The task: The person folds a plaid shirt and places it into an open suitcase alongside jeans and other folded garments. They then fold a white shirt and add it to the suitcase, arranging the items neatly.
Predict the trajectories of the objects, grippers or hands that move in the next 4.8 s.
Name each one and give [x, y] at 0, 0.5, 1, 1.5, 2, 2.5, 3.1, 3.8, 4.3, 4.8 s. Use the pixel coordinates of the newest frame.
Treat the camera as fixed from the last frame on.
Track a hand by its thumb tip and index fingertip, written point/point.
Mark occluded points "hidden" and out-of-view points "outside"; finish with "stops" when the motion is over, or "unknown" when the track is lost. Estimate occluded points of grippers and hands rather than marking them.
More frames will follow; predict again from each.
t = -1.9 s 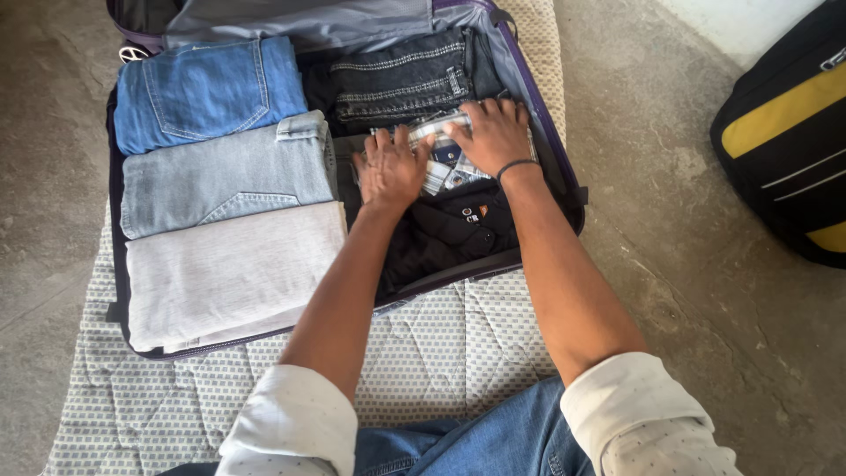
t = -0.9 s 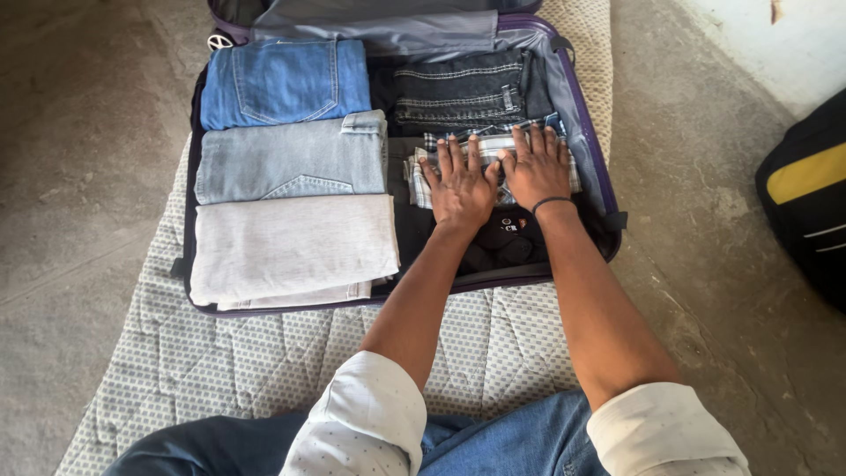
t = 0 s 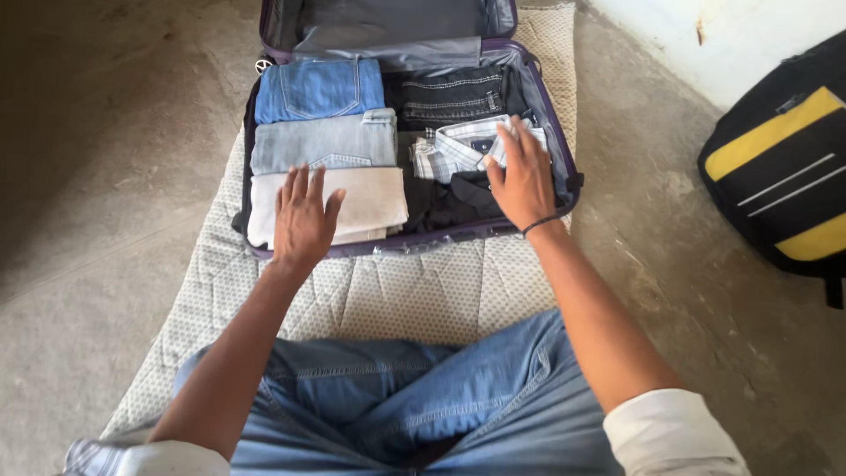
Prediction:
left hand: [343, 195]/[321, 168] [415, 196]/[430, 180] [411, 204]/[408, 204] [419, 198]/[415, 192] [430, 183]/[418, 187] [544, 256]/[551, 234] [413, 190]/[410, 188] [445, 245]/[422, 252] [410, 187]/[408, 180] [460, 183]/[447, 198]
right hand: [489, 160]/[502, 127] [462, 191]/[462, 181] [466, 180]/[467, 177] [463, 181]/[466, 175] [464, 184]/[468, 179] [558, 135]/[557, 134] [502, 151]/[501, 148] [501, 150]/[501, 148] [497, 153]/[497, 149] [494, 156]/[495, 150]

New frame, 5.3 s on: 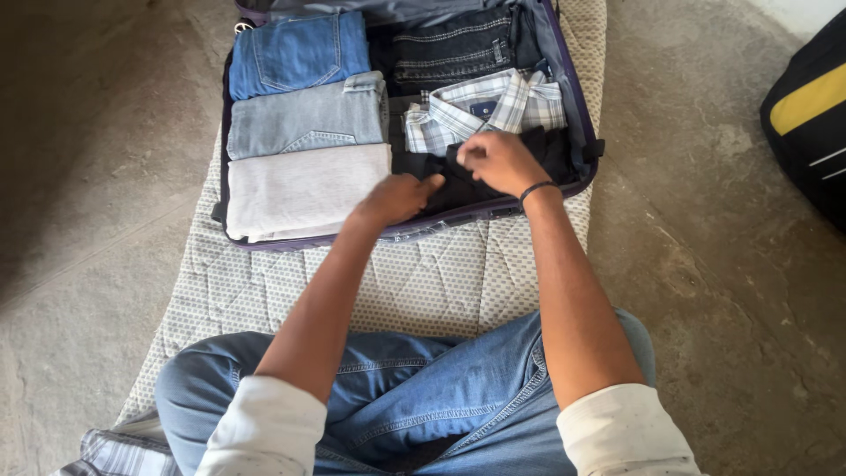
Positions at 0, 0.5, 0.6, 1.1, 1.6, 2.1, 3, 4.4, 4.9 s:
left hand: [441, 178]/[418, 207] [448, 183]/[421, 209] [450, 188]/[434, 202] [438, 219]/[431, 217] [359, 202]/[332, 163] stops
right hand: [463, 159]/[462, 158] [452, 190]/[448, 194] [450, 194]/[443, 199] [449, 188]/[441, 185] [388, 221]/[423, 224] [413, 191]/[406, 187] [429, 146]/[432, 154] [396, 199]/[415, 181] [396, 199]/[414, 179]

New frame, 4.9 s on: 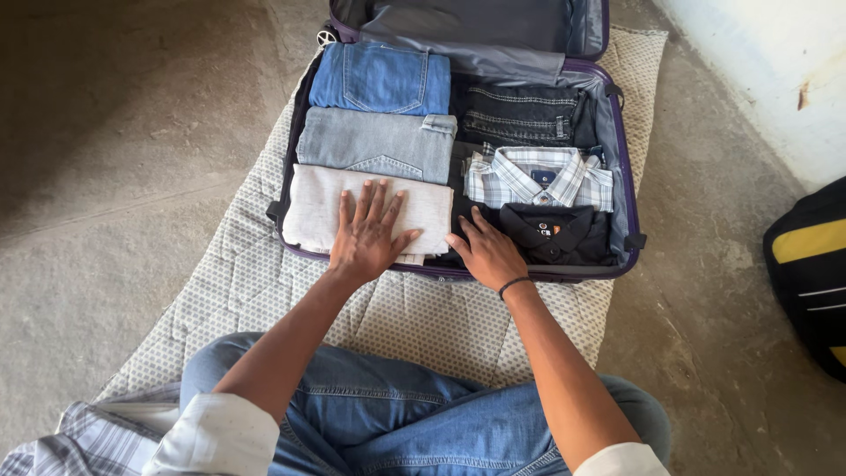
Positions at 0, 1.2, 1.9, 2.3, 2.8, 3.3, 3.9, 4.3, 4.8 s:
left hand: [416, 233]/[398, 189] [412, 222]/[396, 194] [412, 223]/[396, 195] [410, 222]/[394, 193] [410, 221]/[395, 192] [409, 221]/[394, 192] [410, 219]/[394, 191] [410, 217]/[394, 190] [371, 200]/[345, 174]
right hand: [450, 236]/[465, 219] [459, 231]/[471, 227] [463, 223]/[470, 229] [455, 202]/[461, 208] [450, 208]/[459, 215] [447, 210]/[455, 215] [445, 211]/[452, 215] [443, 212]/[451, 214] [423, 236]/[428, 202]

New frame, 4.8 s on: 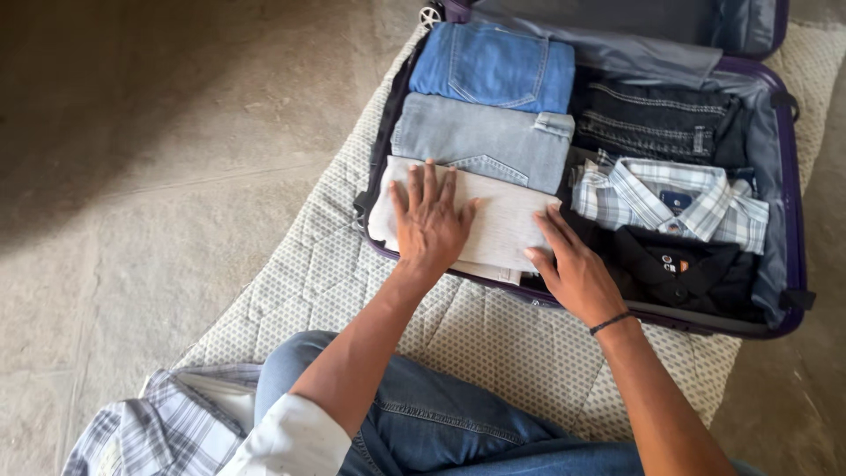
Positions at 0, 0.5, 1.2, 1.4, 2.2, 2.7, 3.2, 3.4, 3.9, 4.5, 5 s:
white and grey-lavender plaid shirt: [152, 434] [152, 434] [152, 434] [152, 434] [152, 434] [137, 426] [166, 400] [299, 346] [596, 236] [626, 219] [605, 199]
left hand: [475, 201]/[448, 168] [485, 215]/[461, 182] [243, 345]/[216, 299] [90, 446]/[48, 403] outside outside outside outside [524, 256]/[528, 237] [673, 153]/[669, 116] [705, 239]/[685, 216]
right hand: [529, 250]/[540, 212] [541, 271]/[558, 238] [498, 294]/[509, 252] [360, 330]/[356, 282] outside outside [201, 405]/[110, 441] [352, 378]/[265, 383] [723, 267]/[670, 236] [739, 223]/[693, 204] [712, 211]/[680, 206]

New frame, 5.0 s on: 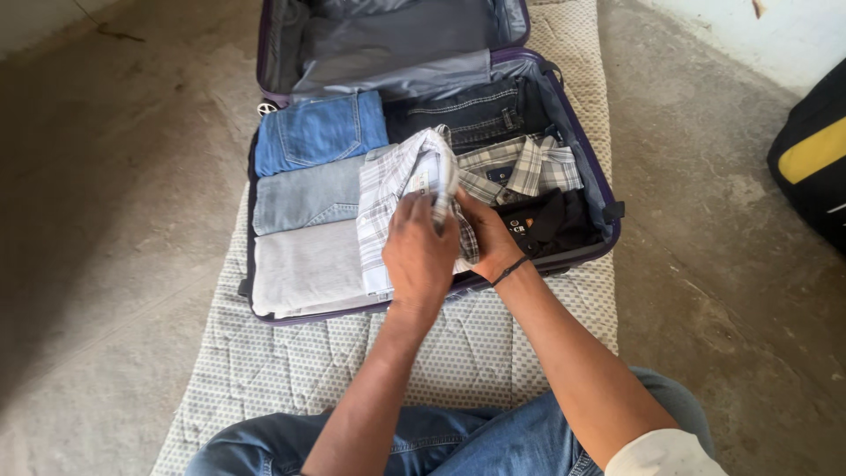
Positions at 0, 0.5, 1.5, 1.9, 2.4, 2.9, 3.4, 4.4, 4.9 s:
white and grey-lavender plaid shirt: [410, 209] [354, 227] [351, 236] [349, 231] [351, 229] [348, 231] [405, 212] [416, 220] [413, 216]
left hand: [447, 215]/[433, 204] [244, 245]/[250, 240] [468, 280]/[435, 218] [455, 259]/[452, 237] [333, 236]/[350, 216] [250, 269]/[261, 244] [512, 174]/[527, 166] [531, 180]/[515, 156] [554, 200]/[535, 163]
right hand: [465, 190]/[445, 195] [458, 190]/[435, 192] [478, 170]/[432, 186] [481, 168]/[435, 183] [457, 184]/[436, 187] [457, 197]/[470, 179] [549, 131]/[517, 116] [652, 149]/[600, 132] [648, 149]/[593, 128]

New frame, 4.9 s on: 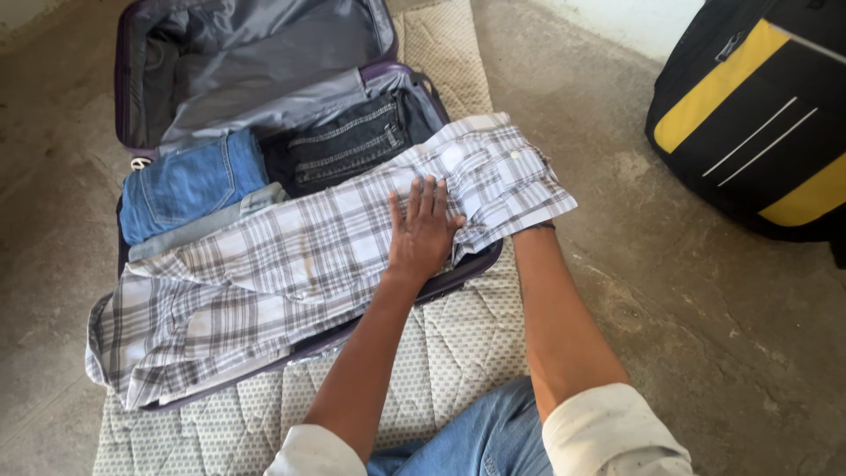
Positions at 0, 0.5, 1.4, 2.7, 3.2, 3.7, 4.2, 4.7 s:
white and grey-lavender plaid shirt: [330, 254] [320, 260] [286, 273] [292, 276] [293, 273] [298, 273] [290, 272] [304, 267]
left hand: [462, 215]/[438, 180] [479, 218]/[456, 173] [408, 166]/[430, 160] [407, 173]/[379, 148] [462, 175]/[416, 147] [458, 167]/[416, 154] [459, 158]/[410, 143] [442, 160]/[426, 145]
right hand: [545, 146]/[493, 133] [549, 146]/[493, 130] [427, 141]/[423, 130] [455, 148]/[428, 161] [461, 142]/[421, 156] [468, 143]/[437, 158] [463, 148]/[432, 157] [463, 151]/[433, 159]

